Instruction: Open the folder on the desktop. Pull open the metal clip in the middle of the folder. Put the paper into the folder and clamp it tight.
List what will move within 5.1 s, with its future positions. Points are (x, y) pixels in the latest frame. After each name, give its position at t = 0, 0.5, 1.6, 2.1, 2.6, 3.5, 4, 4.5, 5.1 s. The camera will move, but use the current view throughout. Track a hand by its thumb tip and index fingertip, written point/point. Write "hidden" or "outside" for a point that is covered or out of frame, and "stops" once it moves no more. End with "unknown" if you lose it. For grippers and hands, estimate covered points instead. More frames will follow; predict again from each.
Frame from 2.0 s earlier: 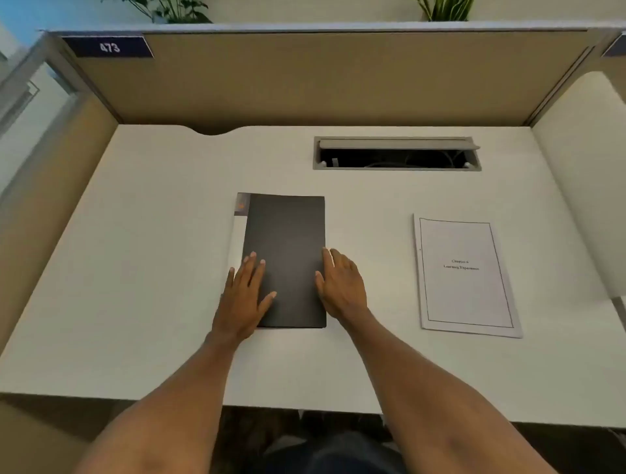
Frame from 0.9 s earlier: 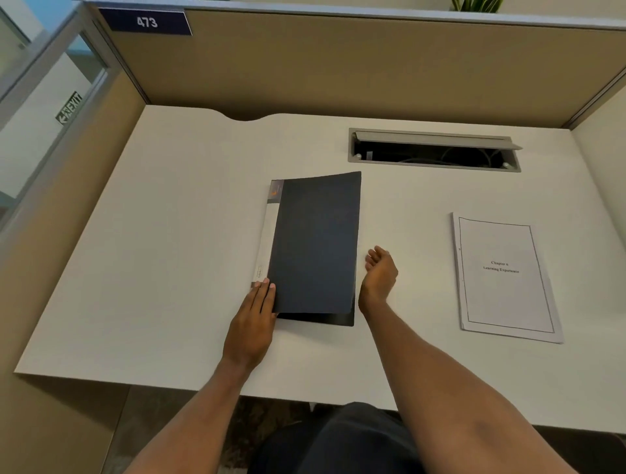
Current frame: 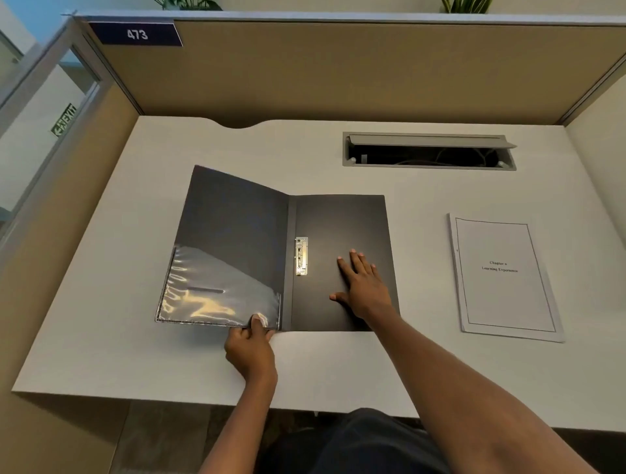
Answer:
left hand: (257, 319)/(259, 326) (257, 316)/(210, 325) (315, 293)/(266, 264) (308, 291)/(267, 263) (310, 293)/(268, 263) (315, 293)/(268, 263) (317, 291)/(268, 264) (306, 280)/(271, 263) (395, 261)/(371, 239)
right hand: (331, 292)/(342, 254) (334, 294)/(345, 255) (307, 271)/(333, 250) (298, 270)/(335, 250) (299, 267)/(334, 248) (309, 230)/(301, 225) (311, 227)/(304, 224) (322, 228)/(316, 211) (413, 241)/(422, 225)

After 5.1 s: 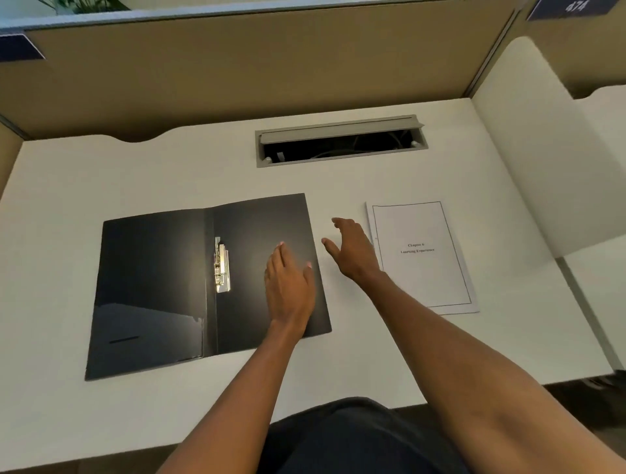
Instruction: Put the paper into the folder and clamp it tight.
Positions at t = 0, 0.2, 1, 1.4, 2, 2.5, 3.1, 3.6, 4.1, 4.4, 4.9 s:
stack of white printed paper: (420, 255) (420, 255) (415, 254) (417, 254) (413, 256) (410, 251) (325, 257) (286, 261) (277, 263) (272, 265) (272, 266)
left hand: (307, 263)/(282, 244) (350, 257)/(327, 237) (397, 257)/(378, 251) (391, 251)/(389, 251) (383, 263)/(380, 258) (370, 258)/(366, 252) (279, 264)/(277, 257) (214, 275)/(196, 243) (229, 302)/(204, 251) (228, 301)/(205, 251) (208, 274)/(205, 261)
right hand: (326, 238)/(335, 220) (372, 236)/(383, 220) (447, 250)/(460, 244) (444, 255)/(461, 244) (443, 256)/(460, 245) (449, 243)/(461, 238) (366, 255)/(373, 259) (323, 257)/(325, 259) (309, 258)/(313, 259) (304, 259)/(308, 259) (302, 252)/(309, 252)

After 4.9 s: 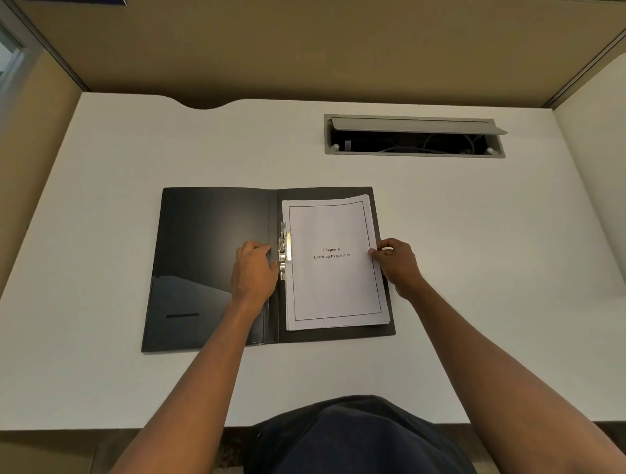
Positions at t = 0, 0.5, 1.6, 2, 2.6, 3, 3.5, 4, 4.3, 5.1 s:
left hand: (273, 260)/(269, 246) (279, 271)/(273, 257) (278, 201)/(285, 205) (307, 199)/(316, 191) (315, 201)/(327, 197) (296, 215)/(297, 205) (284, 298)/(284, 287) (290, 296)/(288, 285) (291, 296)/(288, 285) (284, 220)/(279, 230)
right hand: (370, 250)/(376, 251) (373, 249)/(375, 249) (377, 259)/(376, 250) (356, 311)/(347, 305) (346, 334)/(338, 328) (374, 298)/(371, 290) (368, 275)/(377, 266) (360, 275)/(375, 252) (358, 281)/(371, 254) (360, 282)/(371, 254)

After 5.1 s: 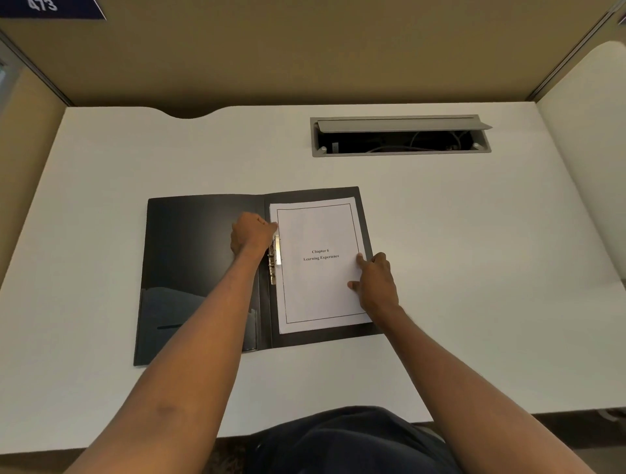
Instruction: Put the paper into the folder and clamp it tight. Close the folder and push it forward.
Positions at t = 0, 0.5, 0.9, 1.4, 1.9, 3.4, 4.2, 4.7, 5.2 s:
dark grey clip folder: (262, 270) (262, 270) (262, 270) (262, 270) (262, 270) (262, 270) (260, 274) (311, 269) (328, 264)
stack of white printed paper: (322, 262) (323, 266) (323, 271) (327, 278) (327, 278) (327, 278) (327, 278) (327, 278) hidden
left hand: (274, 225)/(269, 235) (266, 244)/(269, 248) (271, 268)/(264, 265) (273, 276)/(265, 283) (273, 276)/(263, 285) (208, 271)/(181, 252) (151, 228)/(151, 228) (330, 217)/(301, 197) (329, 273)/(321, 237)
right hand: (354, 283)/(363, 254) (355, 282)/(364, 254) (353, 282)/(364, 254) (354, 282)/(363, 254) (355, 282)/(364, 255) (287, 320)/(289, 281) (293, 326)/(297, 294) (347, 215)/(341, 200) (356, 249)/(365, 225)

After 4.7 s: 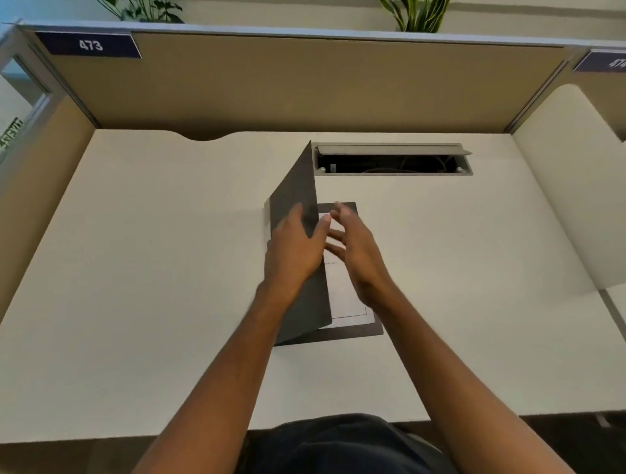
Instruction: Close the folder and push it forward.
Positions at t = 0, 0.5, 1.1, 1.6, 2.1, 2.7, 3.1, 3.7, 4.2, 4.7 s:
dark grey clip folder: (308, 266) (324, 265) (318, 270) (320, 270) (324, 270) (288, 245) (264, 197) (265, 182) (262, 177) (266, 172)
left hand: (325, 215)/(301, 200) (325, 274)/(318, 242) (325, 284)/(317, 257) (294, 269)/(266, 251) (283, 258)/(275, 248) (244, 237)/(234, 231) (225, 192)/(219, 193) (229, 173)/(220, 175) (232, 172)/(217, 165) (270, 213)/(253, 198)
right hand: (340, 213)/(335, 203) (348, 249)/(358, 230) (334, 296)/(344, 266) (335, 296)/(345, 265) (353, 268)/(374, 251) (311, 243)/(335, 221) (284, 193)/(301, 177) (283, 181)/(302, 166) (280, 177)/(296, 161) (301, 216)/(307, 197)

